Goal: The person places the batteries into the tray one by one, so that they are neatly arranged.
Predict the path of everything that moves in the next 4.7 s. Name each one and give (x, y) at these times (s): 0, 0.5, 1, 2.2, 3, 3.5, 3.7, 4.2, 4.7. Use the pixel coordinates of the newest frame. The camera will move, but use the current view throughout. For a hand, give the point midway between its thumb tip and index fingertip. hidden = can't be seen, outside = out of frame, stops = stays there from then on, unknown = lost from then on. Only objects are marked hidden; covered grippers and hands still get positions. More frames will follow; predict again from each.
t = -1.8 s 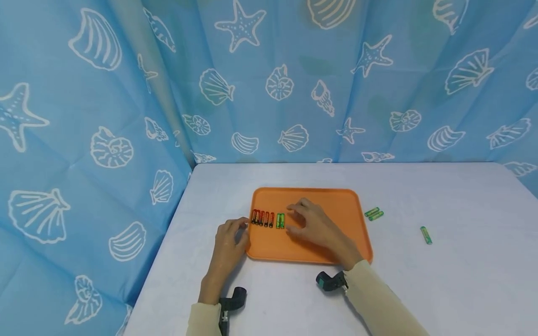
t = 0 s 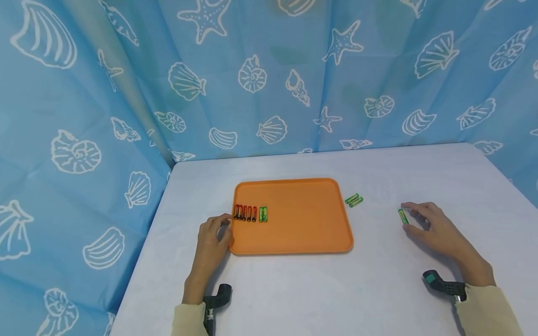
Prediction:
green battery: (403, 217) (399, 216) (377, 216) (312, 212) (289, 211) (279, 213) (276, 213) (272, 214) (270, 214)
right hand: (401, 215) (395, 216) (377, 216) (313, 213) (291, 212) (281, 213) (278, 213) (274, 214) (273, 213)

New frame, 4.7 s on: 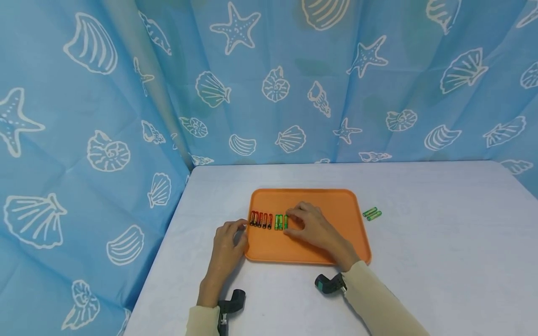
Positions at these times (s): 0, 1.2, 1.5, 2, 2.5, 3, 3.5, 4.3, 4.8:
green battery: (370, 212) (370, 212) (370, 212) (370, 210) (371, 211) (369, 210) (354, 211) (326, 221) (313, 223)
right hand: (289, 221) (369, 210) (373, 212) (373, 211) (373, 211) (372, 210) (355, 212) (329, 221) (315, 223)

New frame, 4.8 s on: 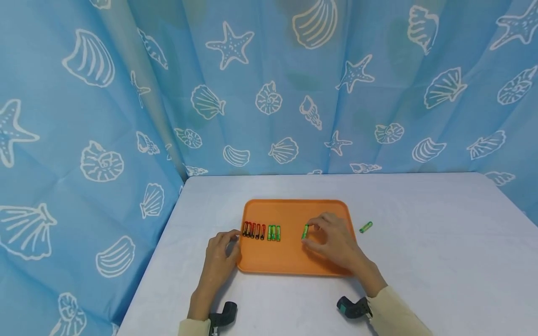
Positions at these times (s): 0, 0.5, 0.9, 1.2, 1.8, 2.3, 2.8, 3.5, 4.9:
green battery: (305, 231) (293, 234) (288, 234) (285, 234) stops
green battery: (366, 227) (366, 227) (366, 227) (366, 227) (366, 227) (366, 227) (366, 226) (366, 225) (346, 224)
right hand: (308, 232) (295, 234) (290, 233) (288, 233) (286, 232) (316, 226) (351, 224) (365, 223) (346, 225)

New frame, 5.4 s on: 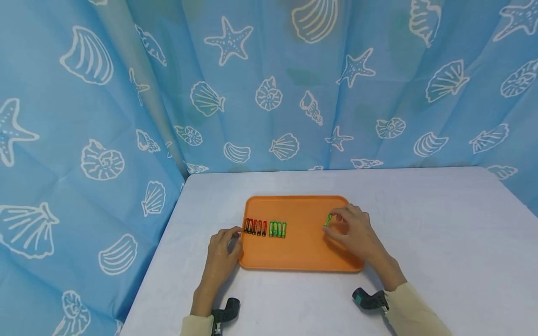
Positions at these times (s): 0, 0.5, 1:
green battery: (329, 221) (310, 225) (297, 227)
right hand: (329, 222) (311, 226) (298, 228)

